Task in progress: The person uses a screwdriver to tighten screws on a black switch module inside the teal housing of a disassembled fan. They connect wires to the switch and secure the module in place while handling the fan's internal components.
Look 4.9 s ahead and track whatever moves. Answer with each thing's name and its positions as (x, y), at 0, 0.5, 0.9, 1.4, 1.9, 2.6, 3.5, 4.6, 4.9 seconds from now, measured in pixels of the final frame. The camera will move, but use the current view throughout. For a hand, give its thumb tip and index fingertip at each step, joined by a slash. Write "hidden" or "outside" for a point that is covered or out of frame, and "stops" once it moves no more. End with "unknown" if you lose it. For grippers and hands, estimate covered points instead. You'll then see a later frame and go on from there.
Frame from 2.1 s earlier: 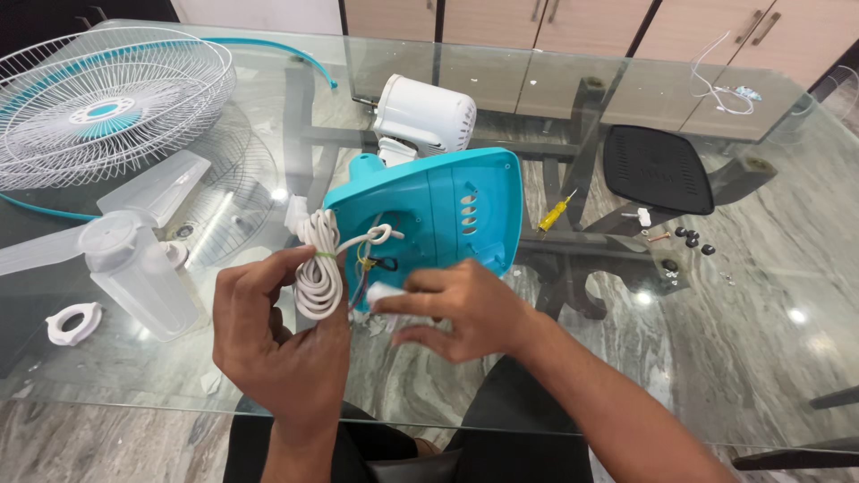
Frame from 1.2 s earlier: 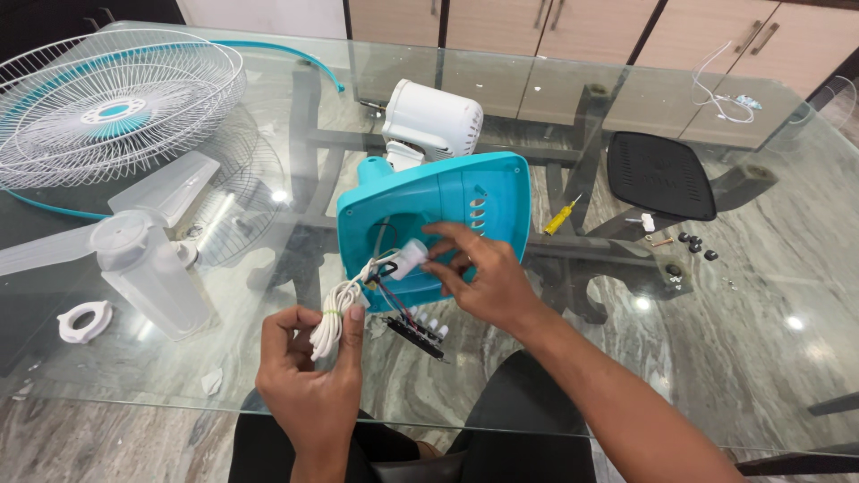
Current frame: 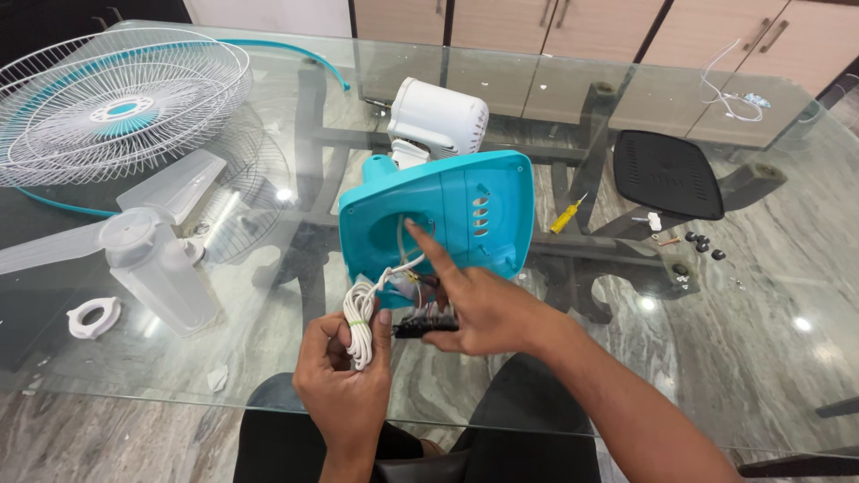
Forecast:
bundled white power cord: (360, 321) (358, 312) (385, 314) (400, 323) stops
black switch module: (425, 325) (452, 237) (481, 215) (494, 214) (483, 224) (480, 221) (480, 218) (490, 215) (491, 214)
left hand: (382, 314)/(360, 338) (404, 324)/(362, 330) (423, 331)/(390, 325) (381, 288)/(339, 286) (437, 311)/(339, 255) (372, 294)/(343, 253) (375, 292)/(347, 256) (374, 297)/(352, 258) (374, 298)/(353, 260)
right hand: (429, 347)/(416, 223) (447, 256)/(467, 175) (476, 235)/(493, 175) (494, 232)/(500, 194) (493, 231)/(499, 167) (489, 224)/(506, 161) (485, 220)/(496, 185) stops

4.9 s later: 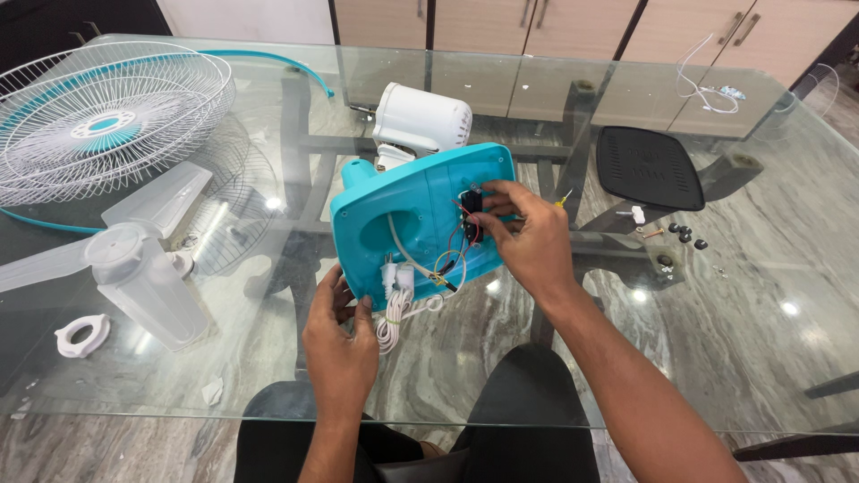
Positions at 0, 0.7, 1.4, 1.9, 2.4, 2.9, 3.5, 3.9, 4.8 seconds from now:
small metal screw: hidden hidden hidden (661, 276) (674, 264) (510, 167) (475, 191) (472, 194) hidden
left hand: (365, 303)/(342, 266) (484, 199)/(489, 136) (478, 199)/(481, 144) (478, 198)/(483, 144) (476, 198)/(482, 144) (478, 200)/(480, 140) (464, 196)/(476, 138) (461, 205)/(476, 139) (460, 207)/(472, 141)
right hand: (477, 217)/(482, 186) (490, 214)/(493, 184) (594, 178)/(605, 172) (678, 281)/(674, 265) (676, 265)/(678, 257) (523, 170)/(511, 159) (488, 197)/(486, 178) (485, 194)/(489, 170) (480, 190)/(479, 182)

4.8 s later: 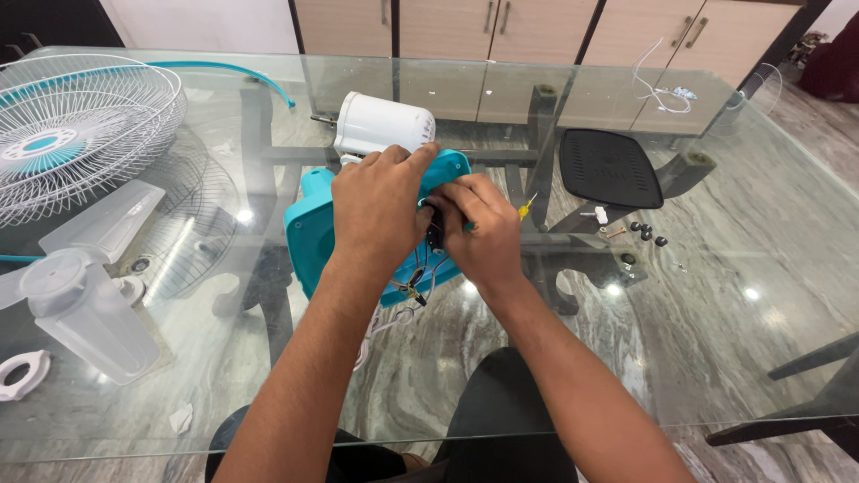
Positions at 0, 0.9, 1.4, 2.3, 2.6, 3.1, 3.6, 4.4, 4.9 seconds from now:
yellow screwdriver: (525, 209) (525, 209) (510, 213) (494, 202) (488, 198) (486, 201) (481, 207) (469, 196) (475, 206)
left hand: (422, 214)/(430, 147) (420, 211)/(430, 145) (423, 214)/(428, 147) (416, 208)/(416, 137) stops
right hand: (441, 196)/(439, 188) (437, 194)/(442, 193) (489, 216)/(514, 205) (479, 195)/(476, 196) (466, 193)/(466, 191) (464, 196)/(465, 192) (446, 205)/(484, 175) (454, 207)/(477, 190) (449, 213)/(476, 189)

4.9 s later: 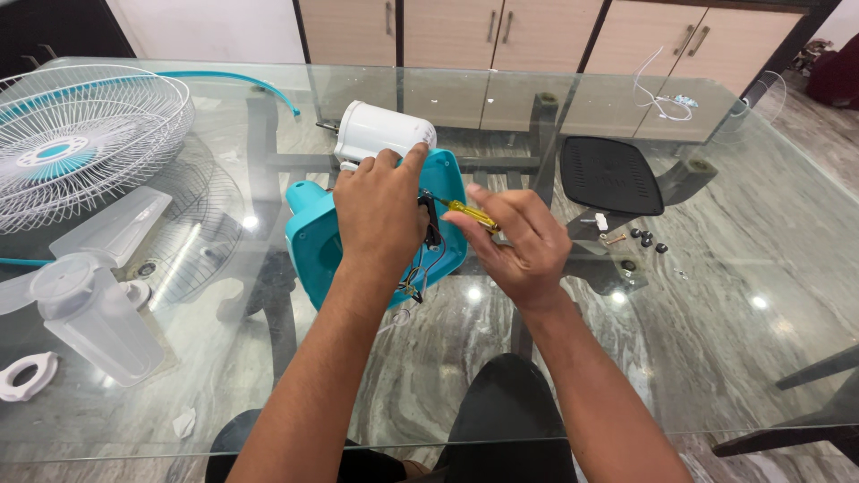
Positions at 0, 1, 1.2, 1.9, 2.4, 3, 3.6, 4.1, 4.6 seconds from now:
yellow screwdriver: (474, 215) (482, 192) (482, 189) (478, 189) (481, 193) (479, 199) (469, 215) (473, 212) (472, 205)
right hand: (449, 221)/(476, 198) (499, 185)/(507, 159) (499, 185)/(507, 156) (492, 187)/(500, 164) (496, 186)/(503, 163) (475, 201)/(501, 190) (462, 224)/(494, 222) (460, 218)/(489, 209) (462, 218)/(477, 201)

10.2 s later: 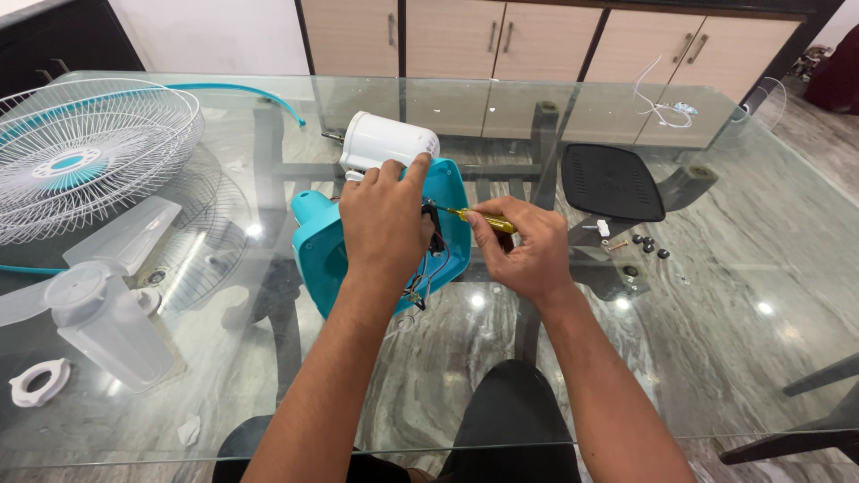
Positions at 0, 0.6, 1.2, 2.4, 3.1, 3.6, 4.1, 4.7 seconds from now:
yellow screwdriver: (485, 220) (486, 221) (484, 217) (484, 226) (478, 218) (439, 217) (462, 216) (461, 215)
left hand: (419, 221)/(420, 155) (416, 221)/(419, 155) (418, 223)/(418, 156) (420, 221)/(421, 152) (430, 206)/(430, 196) (425, 203)/(431, 190) (429, 218)/(428, 194) (423, 218)/(421, 206)
right hand: (468, 215)/(475, 212) (472, 212)/(478, 210) (463, 224)/(475, 212) (456, 217)/(470, 215) (450, 225)/(480, 190) (457, 239)/(440, 205) (473, 233)/(476, 216) (464, 234)/(475, 210)

